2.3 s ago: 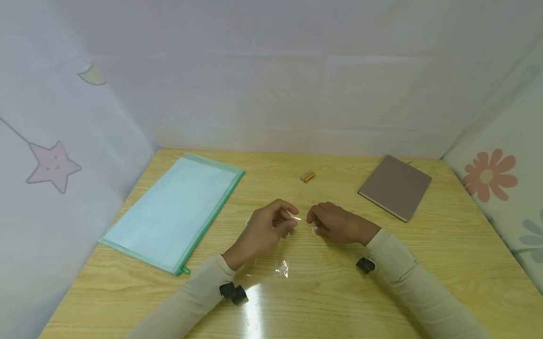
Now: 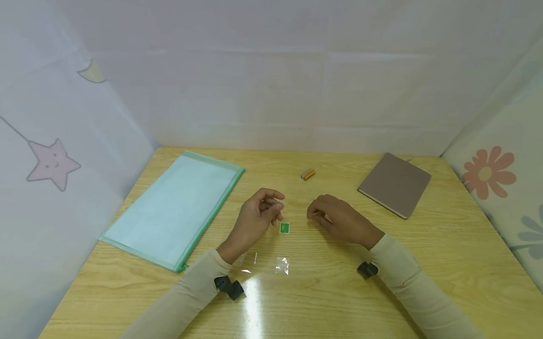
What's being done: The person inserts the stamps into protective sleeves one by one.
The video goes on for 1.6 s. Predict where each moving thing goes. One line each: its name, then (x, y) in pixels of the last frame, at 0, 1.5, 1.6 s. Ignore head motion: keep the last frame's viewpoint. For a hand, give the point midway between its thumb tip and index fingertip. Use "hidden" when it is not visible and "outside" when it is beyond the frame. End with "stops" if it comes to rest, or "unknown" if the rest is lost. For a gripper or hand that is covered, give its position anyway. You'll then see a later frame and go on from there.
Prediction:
pale orange stamp: (316, 215) (308, 202) (307, 201)
right hand: (304, 219) (301, 203) (300, 203)

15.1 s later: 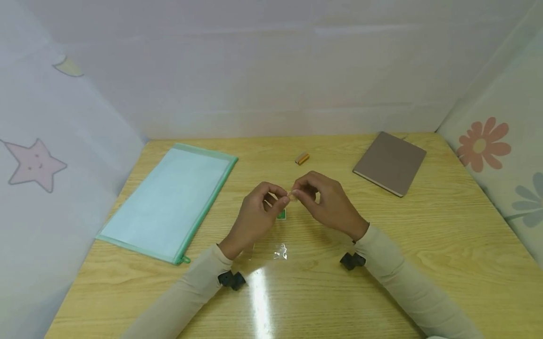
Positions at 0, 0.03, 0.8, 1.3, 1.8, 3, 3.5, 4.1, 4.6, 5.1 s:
pale orange stamp: (291, 196) (293, 196) (312, 208) (311, 208) hidden hidden hidden hidden hidden hidden
green stamp: (282, 215) (282, 215) (282, 215) (282, 215) (282, 215) (282, 213) (283, 211) (284, 212) (285, 211) (288, 203)
clear plastic stamp sleeve: (291, 196) (293, 196) (312, 209) (311, 209) hidden hidden hidden hidden hidden hidden
clear plastic stamp sleeve: (280, 251) (280, 251) (280, 251) (283, 255) (282, 252) (262, 223) (255, 195) (255, 192) (256, 190) (260, 192)
left hand: (280, 197) (279, 197) (278, 246) (274, 255) (273, 254) (258, 224) (252, 193) stops
right hand: (287, 194) (288, 193) (304, 202) (301, 201) (275, 210) stops

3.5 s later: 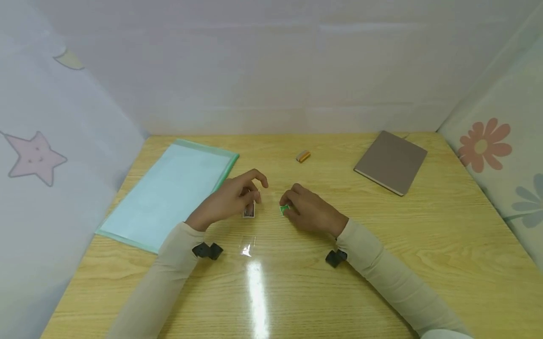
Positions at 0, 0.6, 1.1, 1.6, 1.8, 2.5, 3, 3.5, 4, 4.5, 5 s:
green stamp: (285, 209) (286, 210) (287, 209) (290, 201) (291, 198) (288, 181) (286, 182) (284, 184) stops
clear plastic stamp sleeve: (259, 192) (259, 190) (260, 187) (264, 189) (265, 188) (275, 187) stops
left hand: (254, 190) (256, 188) (258, 187) (258, 188) (258, 187) (266, 190) (269, 191) (269, 190) (269, 189) (270, 190) (272, 192)
right hand: (277, 209) (276, 210) (277, 212) (278, 209) (279, 202) (283, 184) (282, 186) (281, 188) (280, 190) stops

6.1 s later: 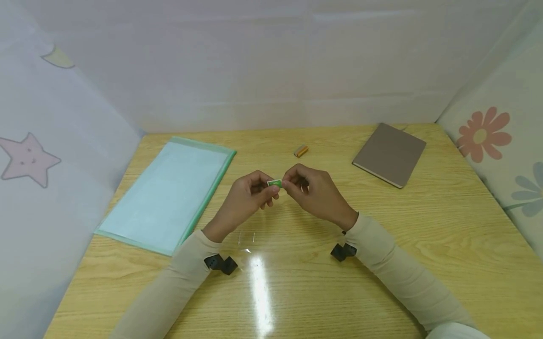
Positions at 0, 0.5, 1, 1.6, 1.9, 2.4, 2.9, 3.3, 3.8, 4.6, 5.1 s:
green stamp: (276, 184) (279, 183) (279, 184) (279, 181) (279, 186) (281, 188) (290, 199) (292, 201) hidden hidden hidden
clear plastic stamp sleeve: (274, 184) (277, 183) (278, 184) (278, 181) (279, 186) (281, 188) (290, 199) (292, 201) hidden hidden hidden
clear plastic stamp sleeve: (246, 241) (246, 241) (246, 241) (246, 241) (246, 241) (246, 241) (246, 241) (247, 238) (239, 225) (226, 202) (214, 195)
left hand: (270, 188) (270, 186) (268, 187) (267, 186) (271, 195) (266, 201) (238, 236) (236, 235) (235, 212) (219, 200) (209, 195)
right hand: (276, 185) (279, 184) (281, 184) (279, 183) (279, 184) (279, 186) (285, 194) (284, 192) (254, 201) (241, 206) (242, 204)

